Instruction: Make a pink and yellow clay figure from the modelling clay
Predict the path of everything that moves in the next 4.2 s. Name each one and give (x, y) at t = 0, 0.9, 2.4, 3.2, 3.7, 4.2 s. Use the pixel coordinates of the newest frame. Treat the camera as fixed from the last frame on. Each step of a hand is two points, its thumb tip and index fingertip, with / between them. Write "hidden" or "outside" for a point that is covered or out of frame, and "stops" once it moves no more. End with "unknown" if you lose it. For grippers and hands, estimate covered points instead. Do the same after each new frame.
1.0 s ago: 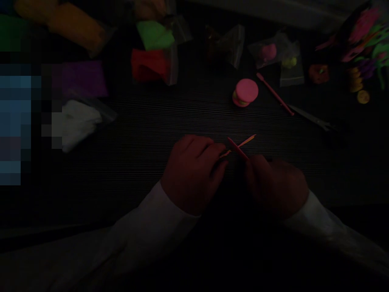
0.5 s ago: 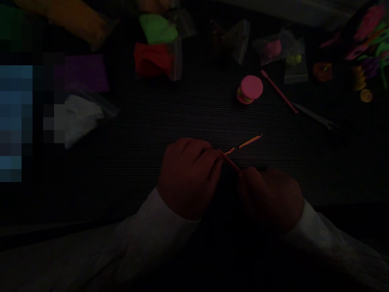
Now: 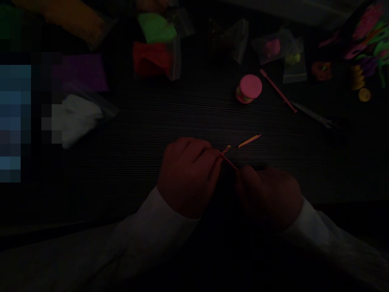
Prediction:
pink plastic clay knife: (230, 162) (281, 140) (294, 139) stops
larger orange-yellow clay piece: (249, 141) (249, 141) (255, 163) (259, 166) (262, 174) (260, 177)
left hand: (220, 160)/(218, 155) (202, 153)/(201, 147) (251, 166)/(251, 154) (251, 175)/(259, 159) (250, 186)/(261, 175) (253, 188)/(255, 174)
right hand: (237, 178)/(242, 185) (282, 152)/(284, 133) (260, 159)/(249, 167) (262, 176)/(254, 167) (263, 183)/(255, 174) (262, 185)/(257, 182)

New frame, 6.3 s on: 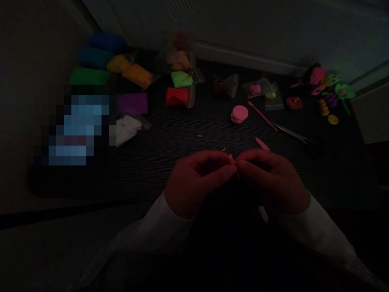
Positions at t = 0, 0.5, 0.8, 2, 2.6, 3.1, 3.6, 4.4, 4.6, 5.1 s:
larger orange-yellow clay piece: (232, 160) (231, 159) (232, 159) (235, 157) (232, 162) (227, 157) (234, 155) (282, 248) (311, 288) outside
left hand: (236, 168)/(234, 161) (234, 168)/(234, 161) (234, 168)/(233, 164) (236, 168)/(233, 167) (231, 165)/(229, 154) (225, 160)/(229, 160) (204, 135)/(208, 137) (283, 252)/(266, 211) outside/(292, 263) outside/(287, 252)
right hand: (236, 165)/(234, 165) (235, 163)/(233, 163) (236, 163)/(234, 164) (239, 163)/(238, 163) (235, 172)/(232, 171) (232, 169)/(222, 156) (236, 160)/(236, 151) (276, 255)/(281, 251) (311, 282)/outside (292, 282)/outside

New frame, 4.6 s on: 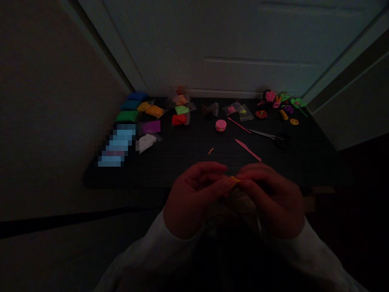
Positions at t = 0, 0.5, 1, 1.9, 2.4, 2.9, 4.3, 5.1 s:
larger orange-yellow clay piece: (235, 179) (233, 182) (232, 177) (237, 170) (218, 167) (224, 172) (247, 155) (223, 163)
left hand: (233, 181)/(225, 169) (232, 180)/(224, 167) (231, 178)/(227, 166) (228, 176)/(223, 162) (223, 170)/(221, 162) (224, 172)/(223, 169) (221, 162)/(225, 162) (220, 163)/(220, 152)
right hand: (241, 184)/(237, 181) (234, 188)/(229, 177) (245, 178)/(237, 172) (244, 178)/(240, 171) (232, 189)/(220, 170) (230, 184)/(225, 170) (248, 157)/(243, 150) (229, 173)/(223, 158)

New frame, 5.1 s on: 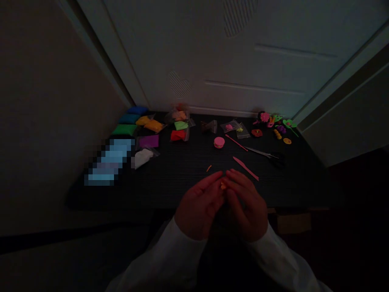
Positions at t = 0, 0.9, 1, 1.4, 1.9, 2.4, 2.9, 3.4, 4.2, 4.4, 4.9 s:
larger orange-yellow clay piece: (223, 186) (244, 194) (242, 194) (248, 193) (245, 194) (252, 193) (239, 193) (234, 193) (241, 192) (242, 192) (246, 191)
left hand: (220, 185)/(221, 173) (246, 193)/(245, 182) (244, 194)/(248, 183) (248, 199)/(254, 184) (241, 194)/(250, 191) (248, 200)/(242, 177) (240, 194)/(241, 192) (233, 186)/(244, 200) (230, 191)/(238, 193) (228, 191)/(235, 191) (224, 190)/(230, 187)
right hand: (229, 196)/(223, 181) (251, 203)/(249, 184) (247, 202)/(248, 185) (248, 196)/(253, 186) (249, 201)/(243, 188) (255, 197)/(252, 194) (242, 206)/(242, 187) (236, 202)/(233, 182) (257, 193)/(259, 188) (251, 191)/(246, 184) (243, 195)/(247, 184)

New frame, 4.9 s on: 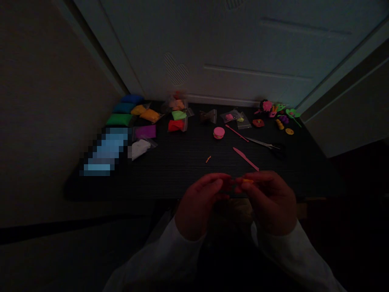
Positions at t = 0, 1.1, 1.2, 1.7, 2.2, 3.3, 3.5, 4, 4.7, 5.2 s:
larger orange-yellow clay piece: (247, 181) (230, 185) (229, 186) (207, 163) (196, 151) (194, 144) stops
left hand: (224, 180)/(229, 177) (226, 180)/(229, 184) (224, 179)/(228, 184) (218, 176)/(219, 173) (196, 156)/(197, 151) (207, 157)/(203, 140) (207, 156)/(204, 141) (206, 151)/(204, 142) (209, 155)/(206, 141) (209, 156)/(208, 142)
right hand: (243, 185)/(247, 174) (233, 193)/(225, 180) (234, 191)/(227, 180) (224, 182)/(218, 166) (215, 162)/(211, 155) (211, 157)/(209, 156) (210, 157)/(209, 155) (211, 162)/(208, 150) stops

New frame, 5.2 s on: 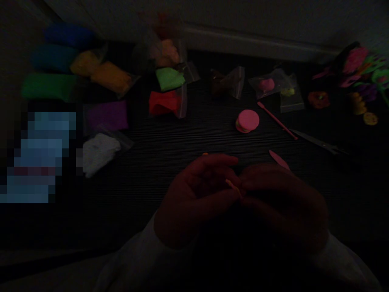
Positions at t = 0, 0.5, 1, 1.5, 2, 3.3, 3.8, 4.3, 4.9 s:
short orange-yellow clay strip: (234, 187) (233, 179) (233, 177) (253, 110) (246, 108) (276, 186) (269, 181) (260, 167) (265, 167)
left hand: (239, 193)/(239, 161) (235, 184)/(230, 157) (236, 181)/(229, 158) (250, 116)/(267, 77) (249, 115)/(254, 84) (278, 192)/(275, 171) (273, 182)/(263, 169) (260, 171)/(250, 158) (260, 171)/(257, 161)
right hand: (243, 203)/(243, 190) (239, 196)/(243, 189) (246, 194)/(248, 180) (270, 153)/(279, 122) (243, 130)/(252, 92) (282, 190)/(285, 176) (273, 189)/(278, 168) (279, 174)/(271, 160) (268, 186)/(274, 169)

